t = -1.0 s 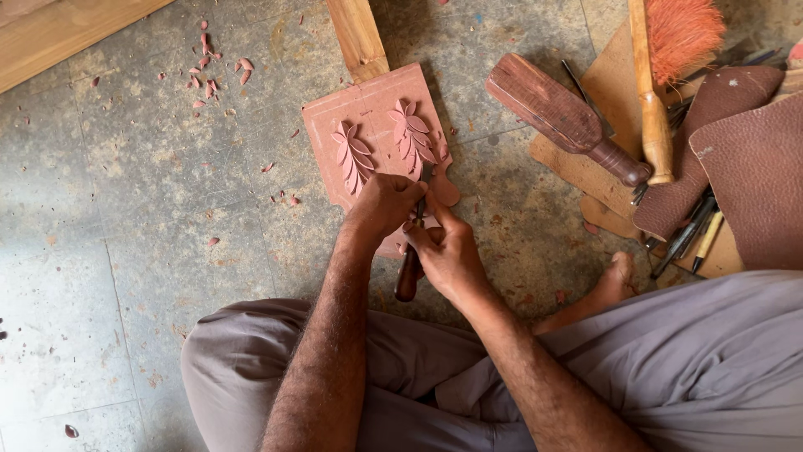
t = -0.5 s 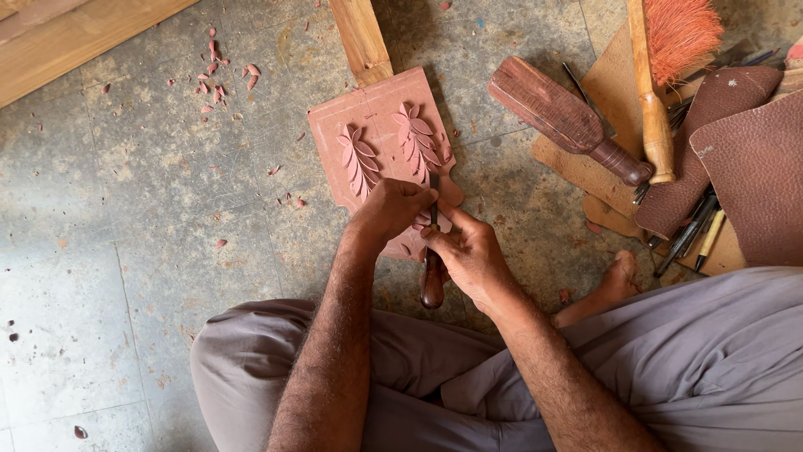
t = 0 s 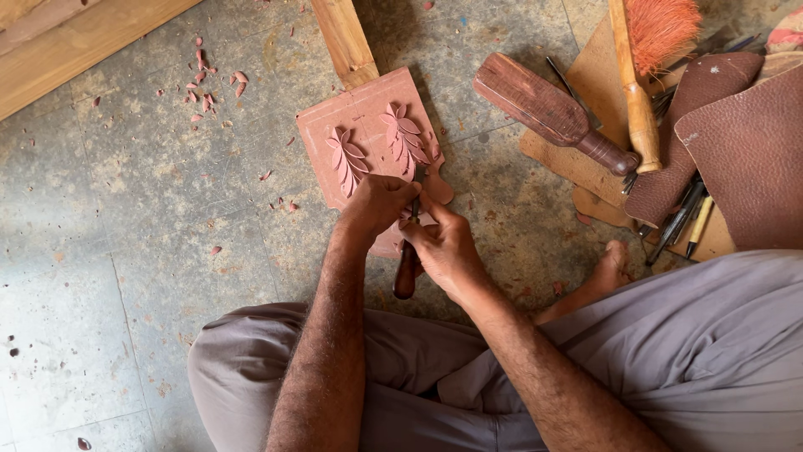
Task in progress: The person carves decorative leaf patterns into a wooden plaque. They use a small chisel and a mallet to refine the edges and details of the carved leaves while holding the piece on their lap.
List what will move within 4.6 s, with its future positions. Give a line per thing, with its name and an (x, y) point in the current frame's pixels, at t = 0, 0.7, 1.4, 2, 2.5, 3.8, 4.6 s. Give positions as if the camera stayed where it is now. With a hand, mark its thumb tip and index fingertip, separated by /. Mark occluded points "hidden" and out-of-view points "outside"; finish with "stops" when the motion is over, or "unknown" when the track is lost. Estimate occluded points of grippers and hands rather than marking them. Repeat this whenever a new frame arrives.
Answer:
small chisel with dark wooden handle: (412, 235) (415, 236) (411, 238) (423, 230) (414, 238) (408, 234) (430, 238)
left hand: (417, 185)/(419, 203) (420, 188)/(419, 201) (417, 188)/(415, 201) (387, 175)/(384, 131) (418, 191)/(415, 205) (417, 185)/(409, 199) (416, 207)/(417, 215)
right hand: (407, 228)/(419, 193) (411, 227)/(414, 195) (407, 229)/(420, 194) (420, 227)/(439, 189) (409, 229)/(420, 194) (401, 225)/(420, 193) (423, 229)/(424, 204)

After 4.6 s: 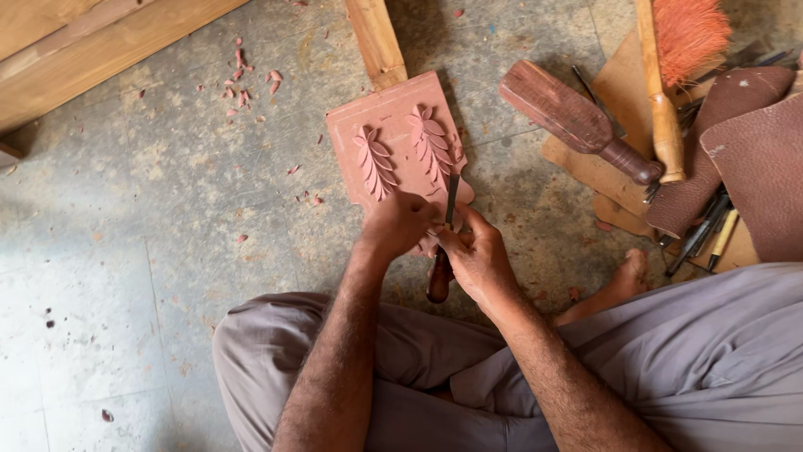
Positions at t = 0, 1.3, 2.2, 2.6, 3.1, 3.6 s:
small chisel with dark wooden handle: (445, 239) (433, 236) (437, 239) (431, 236) (423, 225) (516, 229)
left hand: (432, 207)/(433, 216) (437, 198)/(435, 215) (439, 205)/(434, 217) (437, 200)/(433, 214) (433, 187)/(431, 201) (423, 204)/(408, 140)
right hand: (439, 229)/(440, 204) (427, 226)/(434, 198) (429, 230)/(434, 205) (425, 225)/(436, 194) (417, 215)/(421, 202) (508, 225)/(517, 182)

